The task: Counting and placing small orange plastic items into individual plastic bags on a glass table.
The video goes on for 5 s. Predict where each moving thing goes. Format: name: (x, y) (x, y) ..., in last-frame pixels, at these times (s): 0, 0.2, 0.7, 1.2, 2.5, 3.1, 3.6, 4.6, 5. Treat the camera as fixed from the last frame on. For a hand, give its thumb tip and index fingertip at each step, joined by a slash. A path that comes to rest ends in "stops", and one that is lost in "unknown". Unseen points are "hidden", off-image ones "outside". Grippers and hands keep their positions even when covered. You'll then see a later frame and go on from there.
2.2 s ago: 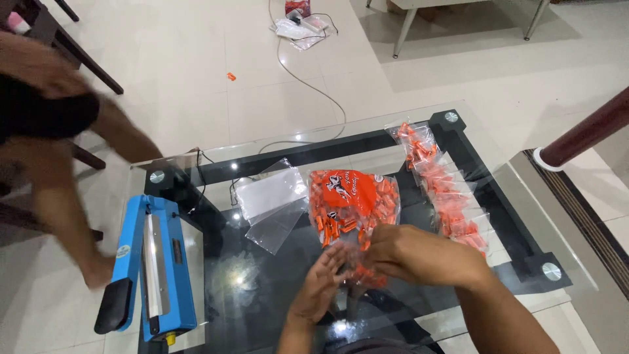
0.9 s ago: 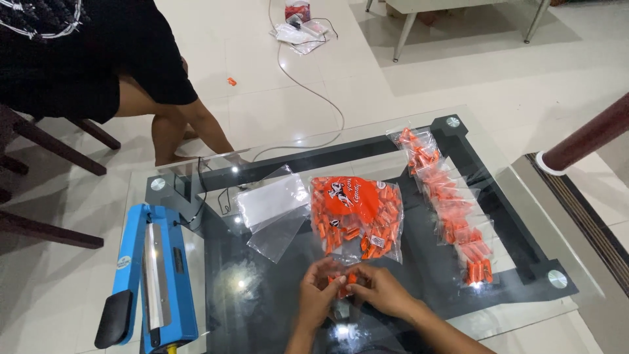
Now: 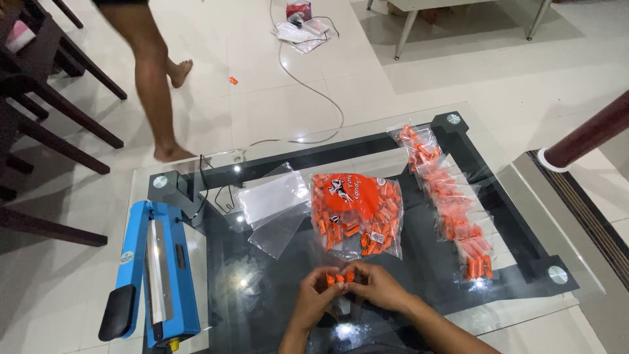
small clear bag of orange candies: (340, 277) (337, 278) (331, 267) (338, 277) (336, 258) (339, 258) (343, 255) (342, 254) (350, 255)
left hand: (344, 284)/(339, 274) (337, 278)/(337, 273) (327, 272)/(324, 266) (333, 275)/(329, 267) (314, 254)/(316, 248) (315, 255)/(314, 248) (316, 256)/(314, 250) (318, 263)/(314, 249) (317, 261)/(318, 256)
right hand: (342, 284)/(341, 281) (340, 283)/(338, 277) (333, 274)/(334, 269) (335, 278)/(335, 274) (347, 252)/(342, 245) (350, 245)/(349, 237) (355, 241)/(348, 234) (352, 253)/(343, 234) (353, 252)/(349, 246)

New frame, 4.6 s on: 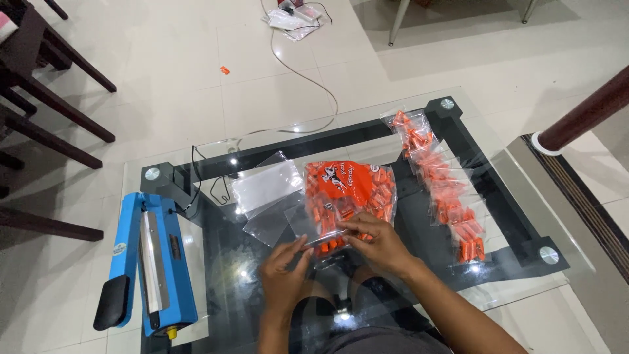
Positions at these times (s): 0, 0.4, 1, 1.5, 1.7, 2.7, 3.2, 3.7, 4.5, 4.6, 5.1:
small clear bag of orange candies: (329, 239) (336, 239) (350, 244) (383, 189) (399, 144) (379, 137) stops
small clear plastic bag: (272, 221) (272, 221) (272, 221) (272, 221) (272, 221) (272, 221) (275, 223) (311, 245) (340, 257) (336, 255) (329, 258)
left hand: (312, 251)/(307, 237) (310, 249)/(311, 244) (336, 252)/(334, 247) (336, 246)/(313, 229) (349, 267)/(317, 241) (336, 255)/(318, 234) (280, 237)/(271, 229) (301, 254)/(308, 255) (328, 256)/(323, 244) (335, 254)/(324, 239) (344, 262)/(343, 251)
right hand: (345, 241)/(337, 222) (346, 239)/(342, 233) (357, 228)/(355, 219) (389, 182)/(391, 179) (403, 152)/(406, 148) (392, 186)/(394, 178) (348, 261)/(346, 248) (345, 267)/(348, 248) (345, 253)/(339, 245) (344, 252)/(339, 245) (343, 257)/(344, 256)

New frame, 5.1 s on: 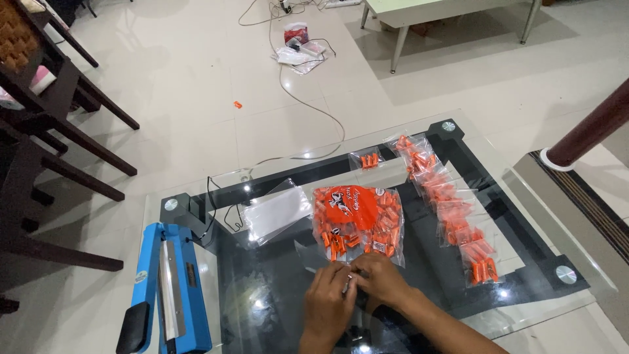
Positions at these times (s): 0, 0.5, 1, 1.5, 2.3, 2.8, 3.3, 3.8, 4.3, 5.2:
small clear plastic bag: (322, 263) (325, 264) (327, 273) (325, 274) (324, 275) (321, 270) (320, 267) (324, 260) (316, 254) (315, 284)
left hand: (350, 278)/(349, 268) (343, 281)/(346, 269) (324, 272)/(322, 270) (325, 271)/(324, 273) (327, 273)/(326, 272) (318, 266)/(319, 262) (318, 266)/(320, 262) (329, 266)/(331, 260) (346, 269)/(345, 262) (297, 262)/(302, 264)
right hand: (351, 275)/(351, 274) (347, 273)/(349, 272) (337, 273)/(337, 269) (333, 274)/(330, 268) (336, 275)/(333, 271) (328, 276)/(329, 273) (331, 287)/(326, 285) (329, 284)/(327, 273) (337, 281)/(329, 272) (337, 340)/(315, 299)

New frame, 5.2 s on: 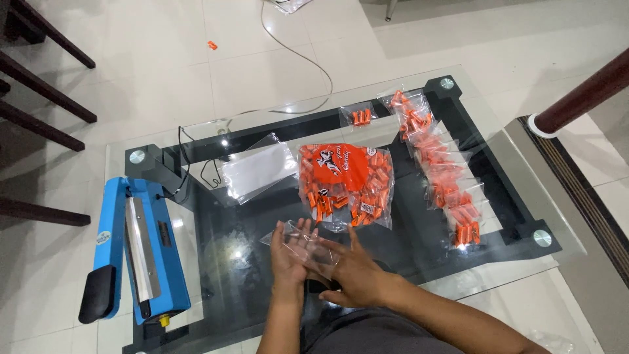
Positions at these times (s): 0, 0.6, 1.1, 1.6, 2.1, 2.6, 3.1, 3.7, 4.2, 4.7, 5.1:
small clear plastic bag: (304, 249) (299, 248) (290, 248) (279, 244) (280, 241) (280, 240) (289, 236) (300, 236) (293, 232) (300, 234) (308, 233)
handful of orange wrapped candies: hidden hidden hidden (322, 205) (323, 205) (321, 214) (312, 225) (313, 235) (303, 232) (313, 231) (312, 231)
single orange wrapped candy: hidden hidden hidden hidden (320, 218) (327, 244) stops
left hand: (281, 223)/(286, 225) (285, 227)/(287, 228) (257, 228)/(262, 227) (245, 235)/(254, 236) (242, 237)/(254, 239) (242, 238)/(253, 238) (253, 234)/(266, 233) (256, 229)/(271, 225) (264, 219)/(264, 221) (271, 222)/(277, 221) (277, 226)/(285, 230)
right hand: (321, 300)/(299, 260) (321, 304)/(306, 256) (332, 242)/(331, 237) (328, 218)/(317, 206) (332, 220)/(321, 212) (331, 216)/(324, 213) (320, 231)/(317, 225) (331, 237)/(323, 225) (330, 234)/(331, 222) (330, 235)/(332, 224) (340, 223)/(334, 233)

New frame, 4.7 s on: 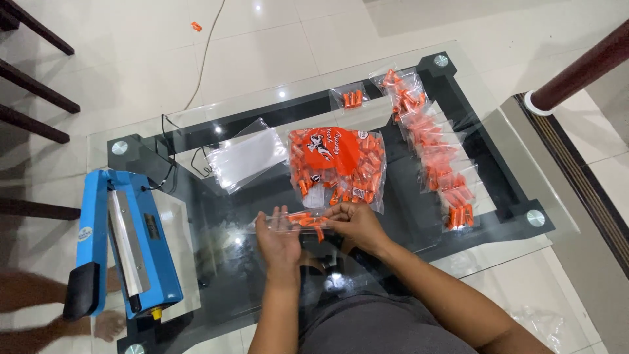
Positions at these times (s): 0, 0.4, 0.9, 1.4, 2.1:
small clear plastic bag: (293, 223) (300, 222) (307, 212) (312, 207) (272, 210)
handful of orange wrapped candies: (306, 220) (304, 220) (299, 214) (300, 214) (268, 213)
left hand: (263, 212)/(269, 211) (269, 216)/(278, 219) (277, 218)/(286, 210) (290, 218)/(295, 207) (260, 218)/(261, 212)
right hand: (323, 224)/(324, 213) (331, 212)/(326, 222) (322, 228)/(324, 224) (332, 218)/(338, 219) (310, 244)/(314, 225)

